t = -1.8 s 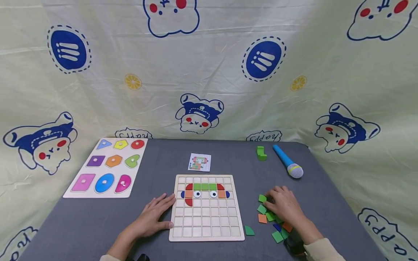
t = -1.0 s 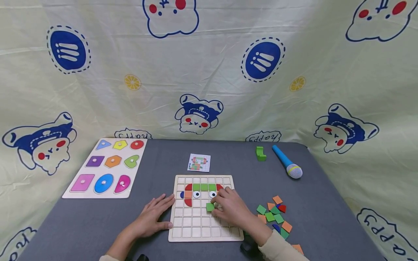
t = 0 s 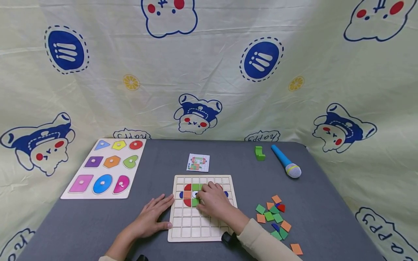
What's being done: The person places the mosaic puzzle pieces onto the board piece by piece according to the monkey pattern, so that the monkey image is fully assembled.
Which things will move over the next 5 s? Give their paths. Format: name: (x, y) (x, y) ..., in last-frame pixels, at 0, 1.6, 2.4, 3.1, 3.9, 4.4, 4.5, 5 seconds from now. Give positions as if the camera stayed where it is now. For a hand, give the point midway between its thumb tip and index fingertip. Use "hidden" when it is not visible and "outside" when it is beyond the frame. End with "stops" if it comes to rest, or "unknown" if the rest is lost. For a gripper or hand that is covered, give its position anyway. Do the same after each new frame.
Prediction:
darker green square tile: (261, 209) (261, 209) (260, 209) (239, 208) (214, 202) stops
right hand: (205, 200) (258, 205) (267, 210) (246, 207) (221, 200) stops

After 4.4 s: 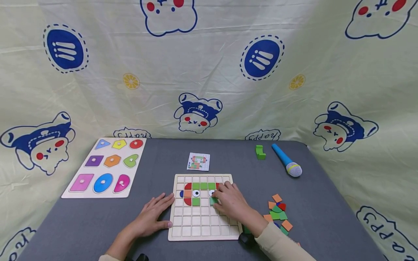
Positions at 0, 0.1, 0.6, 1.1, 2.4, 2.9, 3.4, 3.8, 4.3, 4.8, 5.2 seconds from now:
red quarter-circle tile: (282, 207) (282, 207) (282, 207) (282, 207) (285, 209) (289, 215) (289, 218) (290, 220) (291, 222) (283, 216) (249, 207)
right hand: (221, 199) (221, 199) (221, 200) (241, 196) (290, 208) (299, 220) (296, 217) (298, 220) (296, 222) (286, 215) (255, 206)

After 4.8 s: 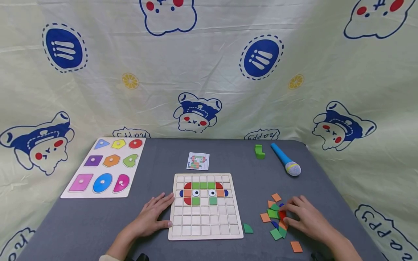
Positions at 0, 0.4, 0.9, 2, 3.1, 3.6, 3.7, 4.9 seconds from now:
red quarter-circle tile: (282, 215) (249, 206) (227, 201) (221, 201) stops
right hand: (286, 214) (254, 205) (232, 200) (228, 199) (238, 199) (265, 201) (268, 206) (254, 229)

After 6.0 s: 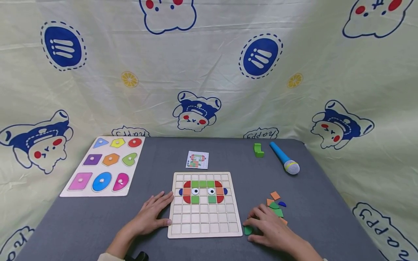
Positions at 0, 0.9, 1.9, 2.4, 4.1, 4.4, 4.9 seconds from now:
green quarter-circle tile: (248, 231) (253, 229) (253, 226) (255, 228) (186, 208) stops
right hand: (252, 230) (257, 228) (260, 226) (260, 225) (194, 206) stops

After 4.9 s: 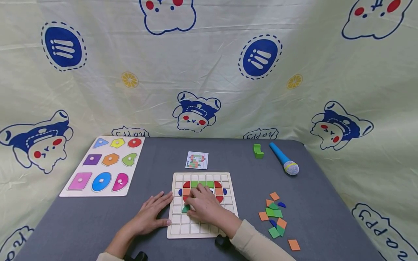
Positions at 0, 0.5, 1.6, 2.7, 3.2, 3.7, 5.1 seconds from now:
orange square tile: (263, 216) (263, 216) (263, 216) (258, 215) (227, 213) (201, 210) (195, 209)
right hand: (194, 207) (194, 208) (263, 215) (264, 215) (233, 213) (210, 208) (204, 206)

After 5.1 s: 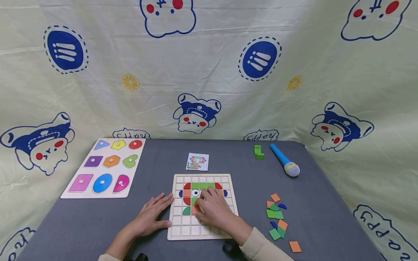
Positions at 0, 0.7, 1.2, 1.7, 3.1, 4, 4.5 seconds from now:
orange square tile: (275, 198) (275, 198) (275, 198) (275, 197) (252, 200) (206, 209) (204, 210)
right hand: (205, 207) (254, 193) (278, 195) (279, 196) (258, 200) (214, 208) (212, 208)

